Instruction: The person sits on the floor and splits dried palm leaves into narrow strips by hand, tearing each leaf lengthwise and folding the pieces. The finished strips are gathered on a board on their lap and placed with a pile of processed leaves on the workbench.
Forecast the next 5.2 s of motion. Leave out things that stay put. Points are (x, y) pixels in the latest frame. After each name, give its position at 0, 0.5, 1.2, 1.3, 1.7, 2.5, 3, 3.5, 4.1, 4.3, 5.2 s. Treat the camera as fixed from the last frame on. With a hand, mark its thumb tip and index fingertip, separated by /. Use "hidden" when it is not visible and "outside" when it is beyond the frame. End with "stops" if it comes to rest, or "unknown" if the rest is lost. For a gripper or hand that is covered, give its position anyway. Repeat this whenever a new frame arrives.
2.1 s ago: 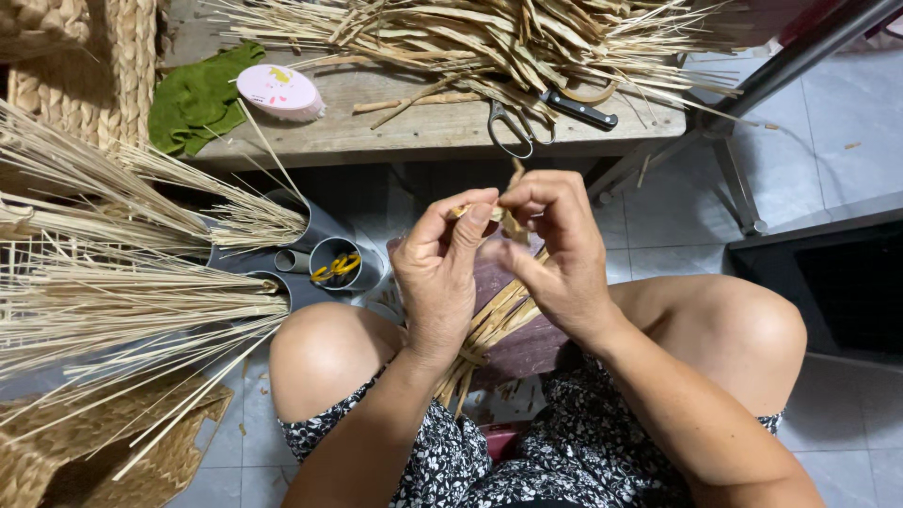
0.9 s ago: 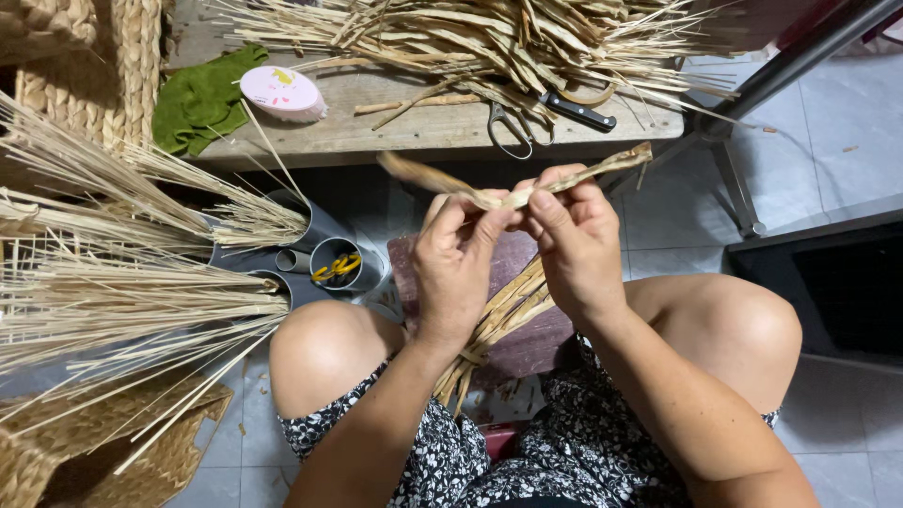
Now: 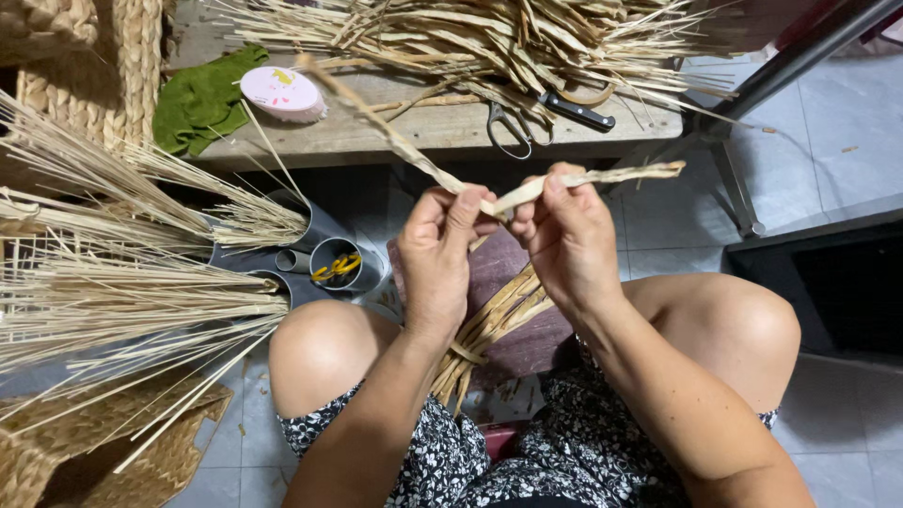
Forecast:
dried palm leaf strip: (501, 206) (503, 209) (504, 203) (501, 212) (500, 202) (511, 195) (423, 192) hidden hidden hidden hidden
dried palm leaf strip: hidden hidden hidden hidden hidden hidden hidden hidden hidden (543, 283) (536, 228)
left hand: (476, 196)/(485, 196) (482, 201)/(482, 187) (487, 204)/(481, 191) (486, 202)/(487, 198) (454, 191)/(462, 190) (481, 218)/(484, 215) (301, 245)/(311, 224) (382, 339)/(385, 344) (398, 383)/(397, 388) (388, 379)/(389, 384) (498, 264)/(487, 234)
right hand: (555, 179)/(545, 181) (528, 196)/(525, 190) (529, 198)/(529, 192) (536, 196)/(538, 190) (562, 187)/(563, 182) (521, 225)/(528, 229) (509, 224)/(494, 227) outside (587, 205)/(579, 196) (567, 248)/(558, 235) (575, 207)/(579, 194)

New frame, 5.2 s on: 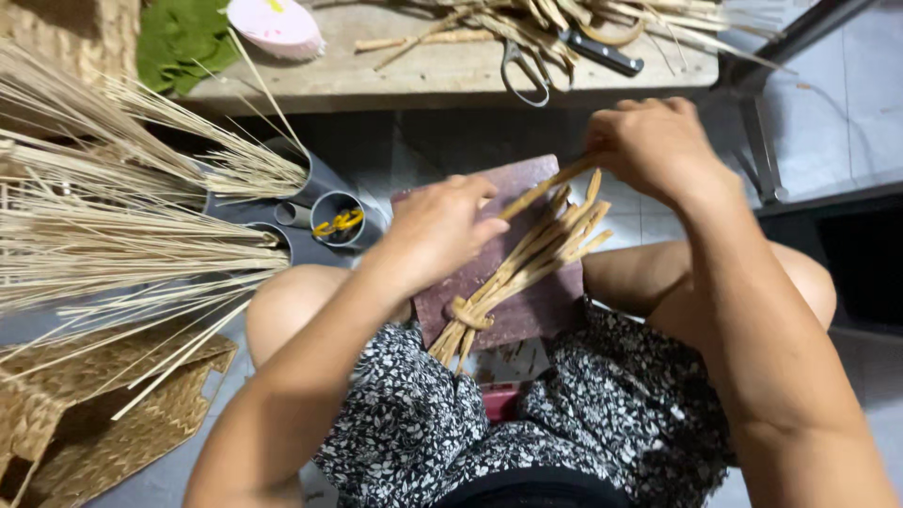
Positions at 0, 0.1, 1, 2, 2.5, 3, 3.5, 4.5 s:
dried palm leaf strip: (547, 185) (561, 157) (549, 138) (528, 158) (528, 152) (583, 105) (623, 67) (535, 109)
left hand: (507, 221)/(497, 188) (527, 214)/(519, 174) (528, 175)/(529, 143) (527, 162)/(515, 153) (523, 152)/(512, 143) (586, 108)/(566, 108) (600, 61)/(586, 62) (498, 97)/(500, 97)
right hand: (591, 163)/(596, 149) (632, 136)/(626, 125) (587, 132)/(593, 111) (535, 158)/(542, 153) (541, 150)/(537, 151) (609, 102)/(614, 104) (662, 58)/(642, 69) (580, 102)/(578, 93)

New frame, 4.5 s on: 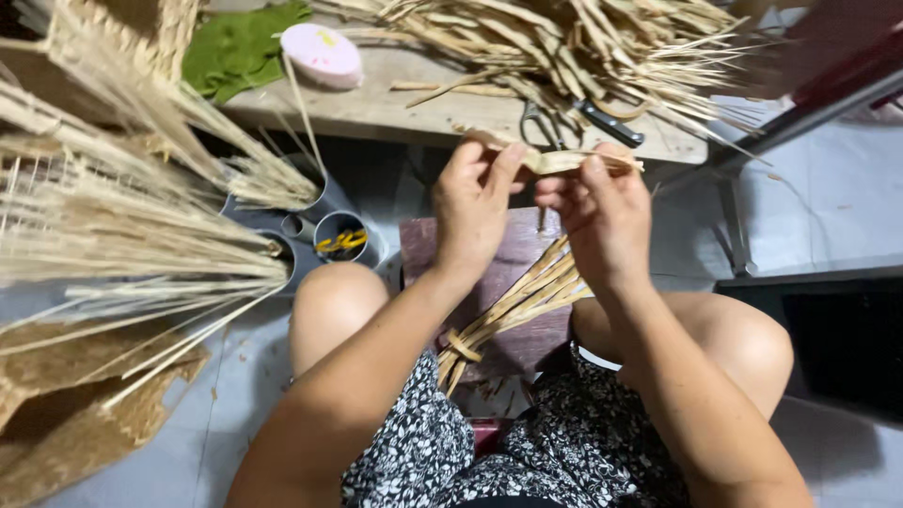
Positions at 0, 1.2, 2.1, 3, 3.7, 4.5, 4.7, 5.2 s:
dried palm leaf strip: (547, 162) (548, 162) (539, 172) (540, 170) (538, 179) (535, 175) (540, 171) (532, 178)
left hand: (517, 147)/(517, 147) (525, 164)/(515, 150) (518, 169)/(518, 169) (512, 160)/(510, 171) (516, 167)/(521, 167) (514, 163)/(509, 174) (523, 170)/(516, 171) (509, 161)/(508, 174)
right hand: (589, 161)/(588, 154) (578, 167)/(575, 159) (567, 170)/(567, 168) (572, 168)/(568, 170) (536, 182)/(542, 167) (558, 173)/(558, 170) (567, 168)/(564, 166) (555, 173)/(561, 168)

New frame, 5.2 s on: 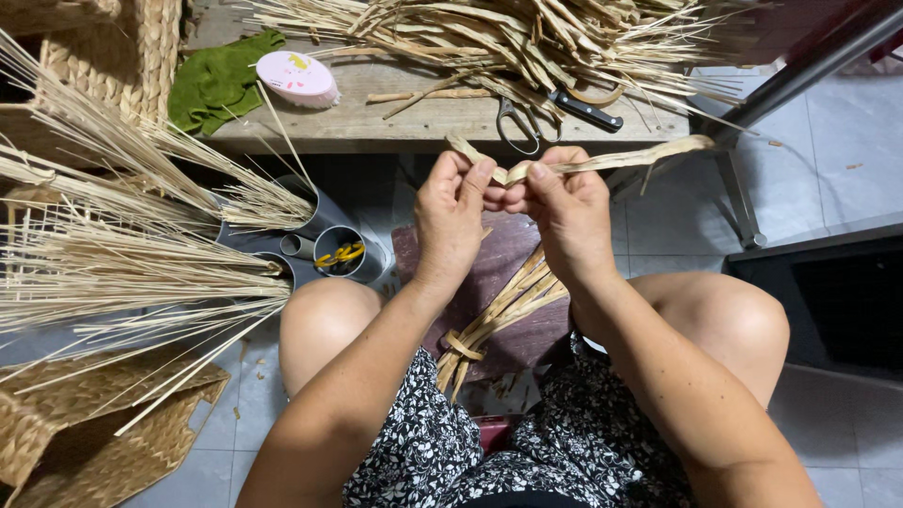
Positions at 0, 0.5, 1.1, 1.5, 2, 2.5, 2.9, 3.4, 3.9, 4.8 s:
dried palm leaf strip: (514, 174) (510, 170) (504, 200) (484, 209) (448, 148) outside hidden hidden hidden hidden
left hand: (488, 160)/(489, 173) (475, 159)/(480, 166) (489, 183)/(482, 188) (481, 199)/(474, 202) (359, 140)/(361, 122) (343, 85)/(343, 74) (352, 86)/(349, 76) (357, 82)/(358, 74) (352, 76)/(357, 73) (349, 95)/(344, 84)
right hand: (536, 166)/(541, 161) (545, 163)/(551, 159) (521, 186)/(527, 179) (508, 208)/(524, 180) (530, 200)/(520, 203) outside (289, 384)/(299, 356) (291, 442)/(313, 403) (300, 475)/(310, 437) (265, 437)/(273, 379)

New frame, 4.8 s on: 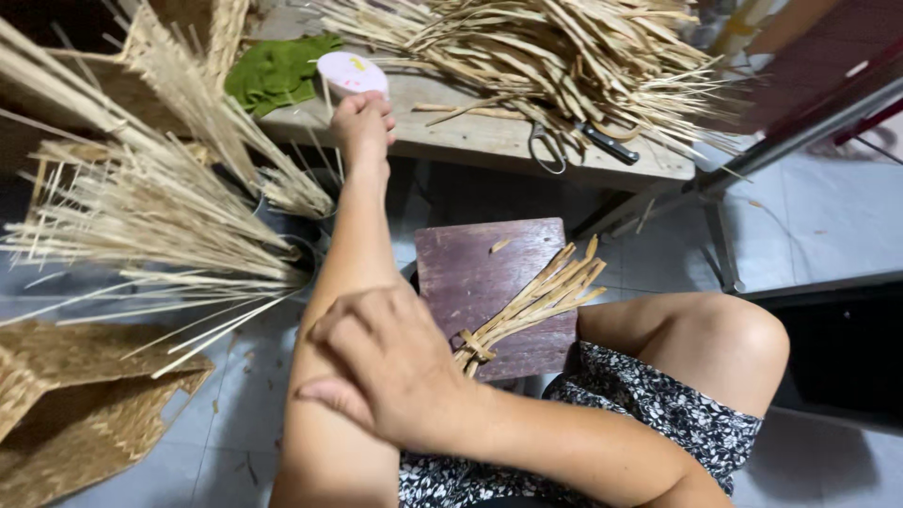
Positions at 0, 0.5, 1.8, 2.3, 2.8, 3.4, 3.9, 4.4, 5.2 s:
dried palm leaf strip: hidden hidden (531, 282) (524, 266) (591, 183) (536, 207) (570, 208) (568, 221) (572, 217)
left hand: (384, 103)/(381, 93) (370, 106)/(371, 96) (510, 347)/(497, 298) (456, 329)/(452, 319) (460, 328)/(441, 295) (532, 203)/(524, 190) (569, 217)/(564, 202) (570, 229)/(560, 220) (563, 219)/(560, 208)
right hand: (302, 392)/(319, 335) (286, 453)/(283, 420) (560, 261)/(550, 243) (567, 227)/(561, 223) (677, 180)/(703, 167) (547, 196)/(547, 189) (574, 224)/(576, 216) (569, 230)/(576, 228) (580, 223)/(582, 211)

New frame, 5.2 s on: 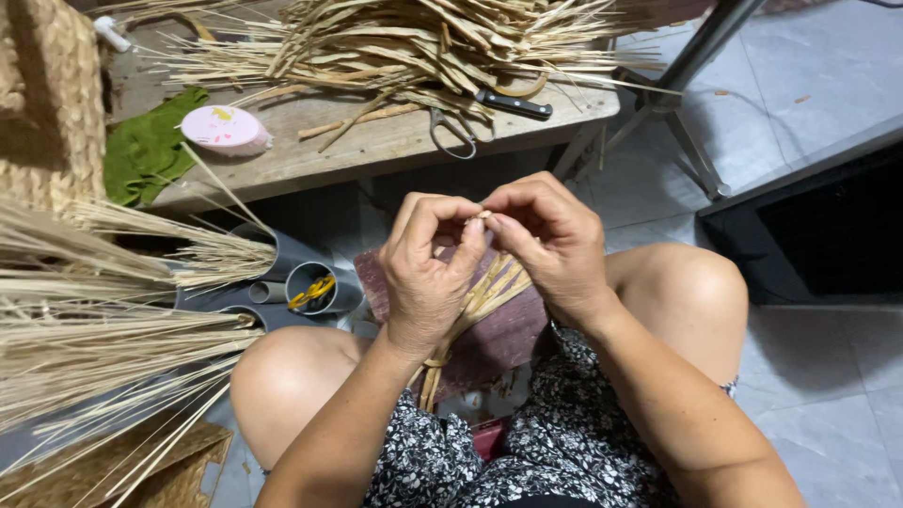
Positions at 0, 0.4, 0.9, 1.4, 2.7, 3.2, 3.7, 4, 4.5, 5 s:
dried palm leaf strip: (484, 216) (462, 211) (427, 193) (440, 198) (474, 195) (464, 199) (454, 198) (460, 203) (478, 195) (471, 204)
left hand: (475, 220)/(467, 212) (453, 219)/(444, 213) (411, 195)/(407, 188) (408, 194)/(409, 186) (459, 197)/(445, 174) (461, 206)/(460, 190) (419, 188)/(433, 186) (433, 188)/(442, 183) (475, 201)/(464, 195) (452, 189)/(455, 200)
right hand: (495, 219)/(493, 204) (476, 188)/(467, 189) (448, 201)/(447, 176) (475, 187)/(469, 182) (507, 190)/(506, 179) (486, 190)/(478, 184) (501, 178)/(488, 180) (486, 204)/(485, 192) (507, 188)/(501, 181) (486, 204)/(485, 193)

